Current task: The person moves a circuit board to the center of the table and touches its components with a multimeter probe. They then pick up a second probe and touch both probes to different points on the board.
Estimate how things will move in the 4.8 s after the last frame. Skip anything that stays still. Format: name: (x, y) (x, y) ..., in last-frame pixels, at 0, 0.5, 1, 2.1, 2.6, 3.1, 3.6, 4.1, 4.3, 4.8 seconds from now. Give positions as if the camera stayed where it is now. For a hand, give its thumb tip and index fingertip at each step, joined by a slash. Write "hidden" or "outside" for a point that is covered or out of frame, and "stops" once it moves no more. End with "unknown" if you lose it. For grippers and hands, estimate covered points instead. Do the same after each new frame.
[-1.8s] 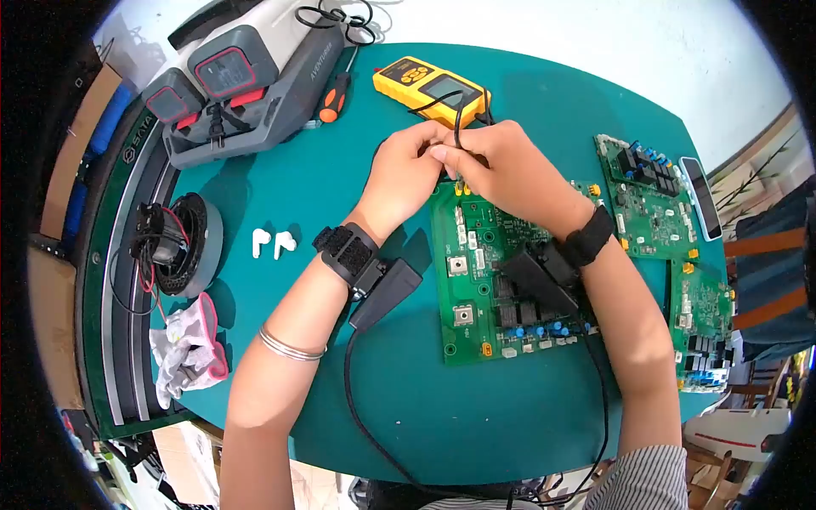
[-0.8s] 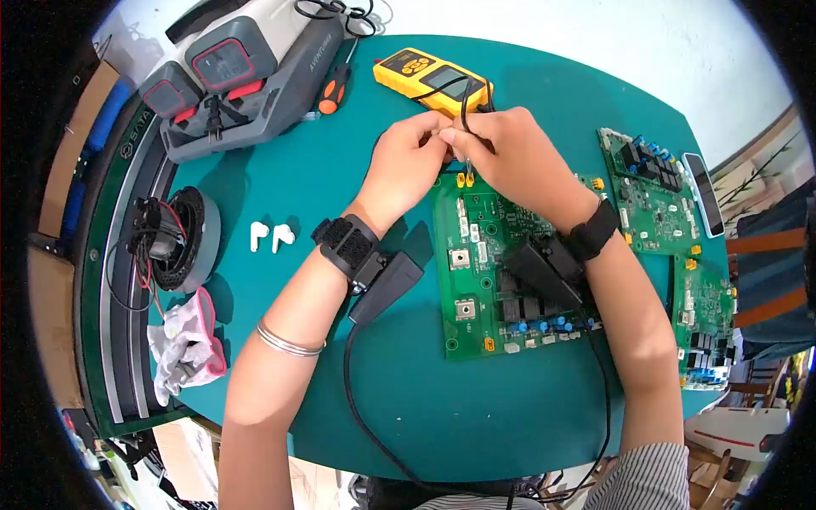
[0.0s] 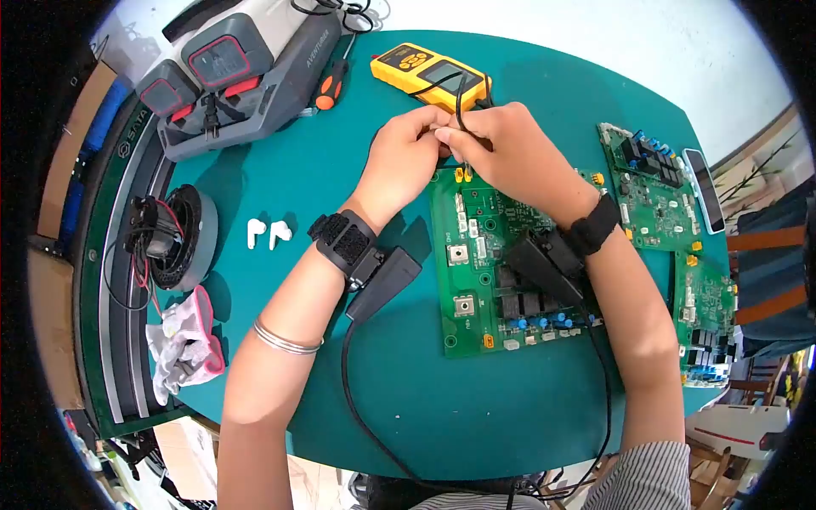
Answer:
black multimeter probe with metal tip: (465, 161) (465, 162) (458, 170) (454, 178) stops
black multimeter probe with thin lead: (446, 156) (446, 157) (440, 161) (429, 163) stops
right hand: (445, 136)/(464, 149) (444, 140)/(463, 148) (439, 150)/(460, 163) (429, 162)/(455, 166) stops

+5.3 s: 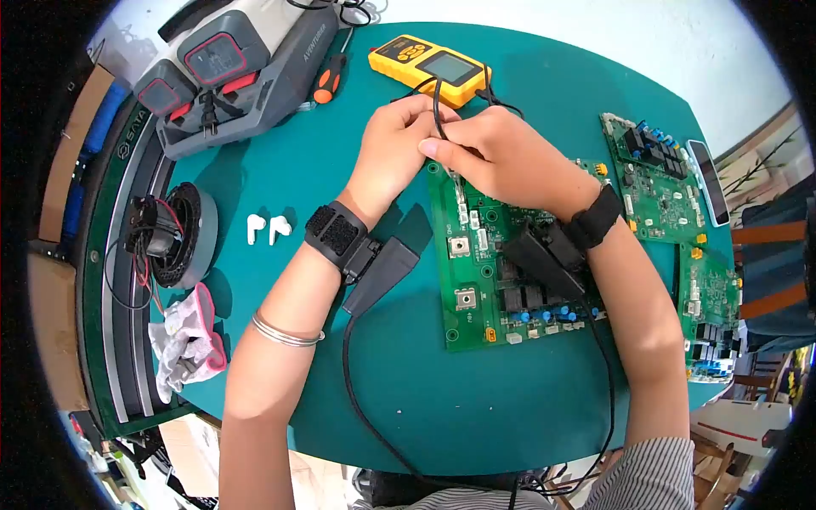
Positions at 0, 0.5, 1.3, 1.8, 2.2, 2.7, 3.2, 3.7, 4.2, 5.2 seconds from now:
black multimeter probe with metal tip: (455, 175) (456, 176) (455, 179) (452, 184) (455, 186) (454, 190) (455, 191) (455, 197) (454, 195) (456, 206)
right hand: (430, 156)/(455, 160) (430, 158)/(457, 164) (430, 161)/(461, 166) (430, 163)/(468, 172) (427, 165)/(454, 187) (426, 171)/(454, 189) (428, 176)/(456, 187) (427, 182)/(456, 192) (429, 184)/(454, 195) (427, 191)/(457, 205)

